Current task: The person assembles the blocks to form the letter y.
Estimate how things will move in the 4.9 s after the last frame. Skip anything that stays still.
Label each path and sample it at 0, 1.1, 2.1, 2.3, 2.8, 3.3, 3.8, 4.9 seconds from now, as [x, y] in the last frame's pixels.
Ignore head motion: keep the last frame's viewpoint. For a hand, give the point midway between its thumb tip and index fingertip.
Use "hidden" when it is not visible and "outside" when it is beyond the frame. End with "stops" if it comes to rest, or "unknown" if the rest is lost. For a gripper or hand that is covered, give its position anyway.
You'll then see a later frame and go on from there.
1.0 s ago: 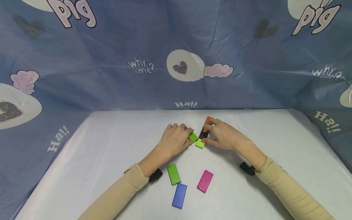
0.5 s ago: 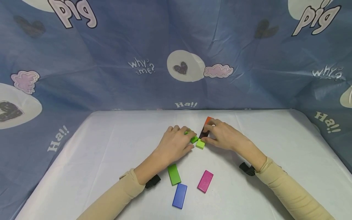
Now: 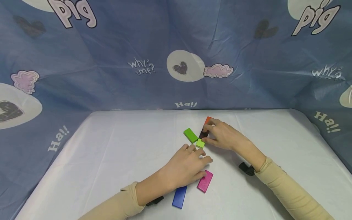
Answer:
magenta rectangular block: [205, 182] [205, 183] [196, 173] [190, 164] [178, 145] [172, 130] [173, 126] [182, 124]
left hand: [204, 167] [203, 186] [193, 172] [188, 165] [176, 145] [169, 130] [171, 127] [177, 130]

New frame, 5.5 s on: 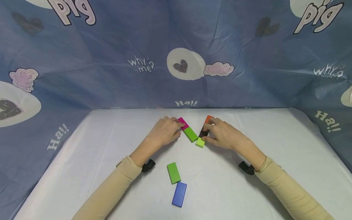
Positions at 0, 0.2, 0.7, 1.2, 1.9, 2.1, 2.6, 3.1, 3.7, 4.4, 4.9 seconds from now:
green rectangular block: [174, 173] [174, 173] [174, 173] [174, 173] [174, 173] [174, 173] [175, 174] [177, 169] [186, 158] [196, 154] [197, 153]
left hand: [178, 129] [178, 130] [178, 133] [177, 142] [178, 162] [176, 168] [173, 176] [175, 168] [183, 164] [192, 159] [194, 157]

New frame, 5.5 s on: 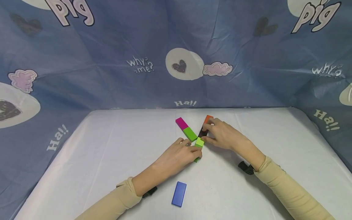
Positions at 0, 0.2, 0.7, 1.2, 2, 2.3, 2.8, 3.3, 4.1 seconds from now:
blue rectangular block: [179, 194] [179, 194] [179, 194] [179, 194] [179, 195] [182, 184] [190, 170] stops
left hand: [193, 156] [193, 157] [193, 156] [192, 166] [177, 197] [178, 185] [183, 172] [184, 170] [186, 171]

